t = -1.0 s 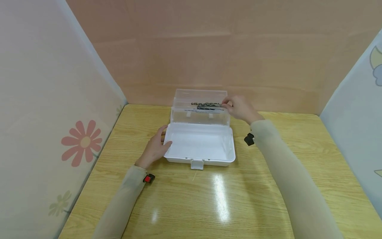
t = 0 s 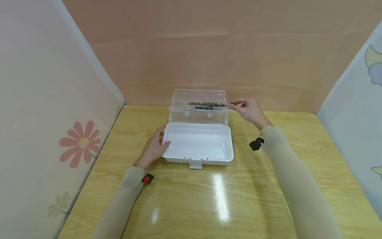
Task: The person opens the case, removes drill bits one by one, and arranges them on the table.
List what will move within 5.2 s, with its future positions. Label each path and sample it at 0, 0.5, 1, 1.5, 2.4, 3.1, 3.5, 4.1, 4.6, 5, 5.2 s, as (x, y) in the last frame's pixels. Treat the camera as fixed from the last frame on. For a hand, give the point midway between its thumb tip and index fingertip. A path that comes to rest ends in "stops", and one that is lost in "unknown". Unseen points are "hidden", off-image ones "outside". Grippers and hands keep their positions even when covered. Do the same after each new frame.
black twist drill bit: (218, 105) (223, 105) (232, 106) (243, 109) (255, 126) (260, 130) stops
right hand: (234, 104) (239, 104) (247, 106) (260, 110) (272, 123) (276, 129) stops

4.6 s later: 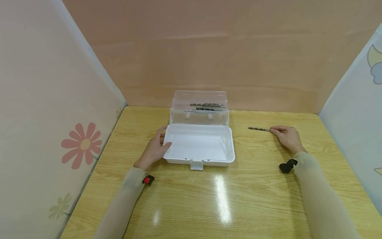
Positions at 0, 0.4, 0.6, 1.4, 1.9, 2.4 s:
right hand: (276, 129) (277, 129) (277, 129) (270, 117) (247, 106) (234, 100)

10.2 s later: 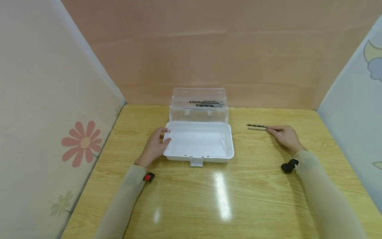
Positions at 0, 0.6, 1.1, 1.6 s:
right hand: (272, 128) (270, 121) (255, 116) (242, 106)

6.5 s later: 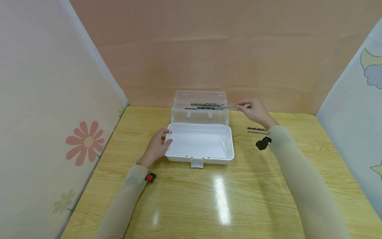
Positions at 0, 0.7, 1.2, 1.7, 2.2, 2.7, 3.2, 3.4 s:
thin silver drill bit: (227, 107) (243, 114) (252, 129) (258, 136) stops
right hand: (240, 106) (257, 113) (265, 129) (273, 135) stops

